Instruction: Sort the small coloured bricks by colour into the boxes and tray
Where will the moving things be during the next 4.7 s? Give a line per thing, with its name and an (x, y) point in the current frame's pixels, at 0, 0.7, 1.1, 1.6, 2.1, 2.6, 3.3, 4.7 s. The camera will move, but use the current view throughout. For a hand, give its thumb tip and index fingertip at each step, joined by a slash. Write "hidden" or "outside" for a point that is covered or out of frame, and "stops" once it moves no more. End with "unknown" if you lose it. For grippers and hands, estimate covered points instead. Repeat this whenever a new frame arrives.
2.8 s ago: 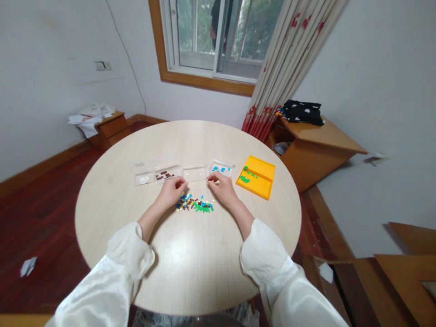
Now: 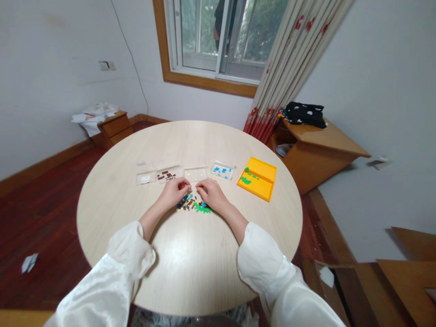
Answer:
small white brick: (197, 188) (194, 186) (184, 179) (145, 171) (145, 175) (144, 175) hidden hidden
left hand: (190, 187)/(190, 189) (196, 189)/(196, 191) (184, 180)/(185, 182) (149, 171)/(150, 171) (145, 176)/(146, 176) (145, 175)/(147, 175) (181, 176)/(181, 178) (188, 184)/(188, 186)
right hand: (198, 189)/(195, 190) (196, 188)/(192, 187) (197, 189)/(191, 188) (194, 195)/(189, 196) (195, 195)/(190, 196) (194, 196)/(192, 197) (196, 187)/(193, 189) (196, 198)/(194, 197)

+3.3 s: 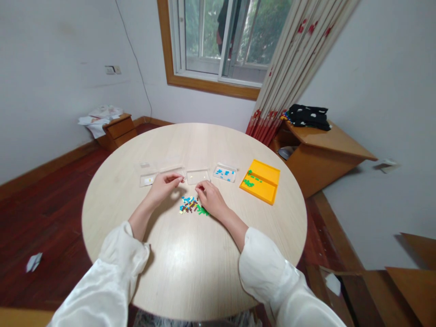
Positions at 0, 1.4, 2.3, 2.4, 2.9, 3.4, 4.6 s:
small white brick: (197, 188) (189, 185) (145, 172) (146, 174) (149, 175) hidden hidden
small pale yellow brick: hidden hidden hidden hidden hidden (197, 194) (194, 185)
left hand: (184, 179)/(184, 181) (190, 187)/(190, 189) (147, 174)/(148, 175) (147, 176)/(149, 176) (150, 176)/(151, 175) (171, 174)/(170, 179) (193, 186)/(196, 187)
right hand: (198, 189)/(195, 192) (198, 201)/(197, 200) (199, 201)/(199, 201) (199, 201)/(199, 201) (199, 201)/(198, 201) (198, 194)/(197, 196) (197, 187)/(195, 188)

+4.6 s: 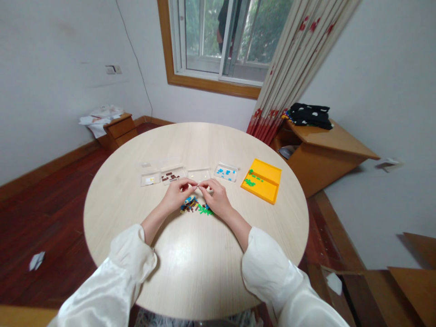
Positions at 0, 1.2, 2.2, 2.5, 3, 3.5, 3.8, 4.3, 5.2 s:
small pale yellow brick: (197, 185) (151, 178) stops
small cream brick: hidden hidden (198, 196) (200, 190) (198, 187) (198, 187) (199, 187) (205, 176) hidden
left hand: (196, 187)/(198, 187) (174, 173)/(174, 181) (184, 178)/(180, 189) (191, 184)/(189, 190) (200, 190)/(202, 188) (198, 189)/(199, 190) (197, 188)/(199, 188) (188, 183)/(191, 184) (187, 193)/(189, 196)
right hand: (200, 188)/(198, 189) (199, 195)/(195, 196) (199, 197)/(197, 198) (201, 193)/(198, 194) (202, 189)/(198, 187) (201, 190)/(196, 189) (202, 190)/(196, 190) (204, 188)/(202, 174) (204, 189)/(201, 176)

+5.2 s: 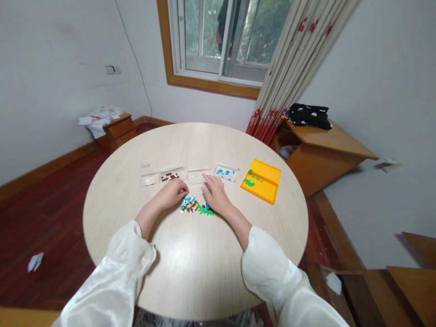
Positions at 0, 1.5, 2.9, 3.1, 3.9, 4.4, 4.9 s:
small cream brick: hidden hidden (197, 191) (201, 189) (203, 184) (201, 176) hidden
left hand: (186, 192)/(188, 195) (191, 184)/(190, 185) (184, 195)/(190, 197) (186, 197)/(190, 199) (187, 194)/(189, 196) (187, 193)/(189, 196) (186, 185)/(179, 193)
right hand: (203, 188)/(201, 175) (197, 191)/(191, 183) (200, 195)/(194, 194) (203, 192)/(199, 192) (207, 186)/(201, 187) (201, 192)/(197, 175) (201, 194)/(192, 193)

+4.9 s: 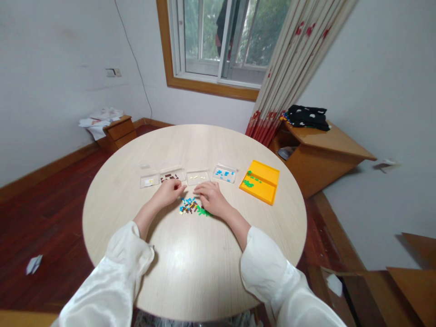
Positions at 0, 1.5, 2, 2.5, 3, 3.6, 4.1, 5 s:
small blue brick: hidden (210, 180) (226, 175) (227, 176) hidden hidden hidden hidden
small blue brick: hidden hidden hidden hidden (197, 194) (195, 189) (195, 189) (227, 175)
left hand: (185, 186)/(178, 195) (182, 199)/(185, 200) (182, 199)/(184, 201) (182, 199)/(186, 200) (183, 198)/(187, 200) (195, 190)/(194, 193) stops
right hand: (200, 195)/(191, 194) (212, 180)/(211, 179) (229, 174)/(227, 167) (232, 172)/(233, 165) (202, 191)/(195, 192) (195, 192)/(191, 189) (197, 191)/(194, 191) (231, 179)/(227, 176)

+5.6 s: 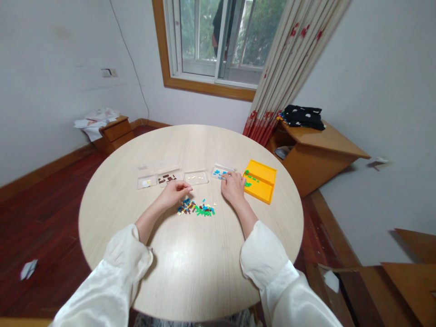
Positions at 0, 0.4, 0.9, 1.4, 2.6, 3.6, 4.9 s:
small blue brick: hidden hidden hidden hidden (203, 197) (197, 191) (219, 171)
right hand: (225, 180)/(221, 177) (226, 181)/(223, 178) (227, 182)/(223, 178) (213, 187)/(206, 187) (206, 197)/(202, 198) (200, 190)/(196, 193) (222, 175)/(217, 172)

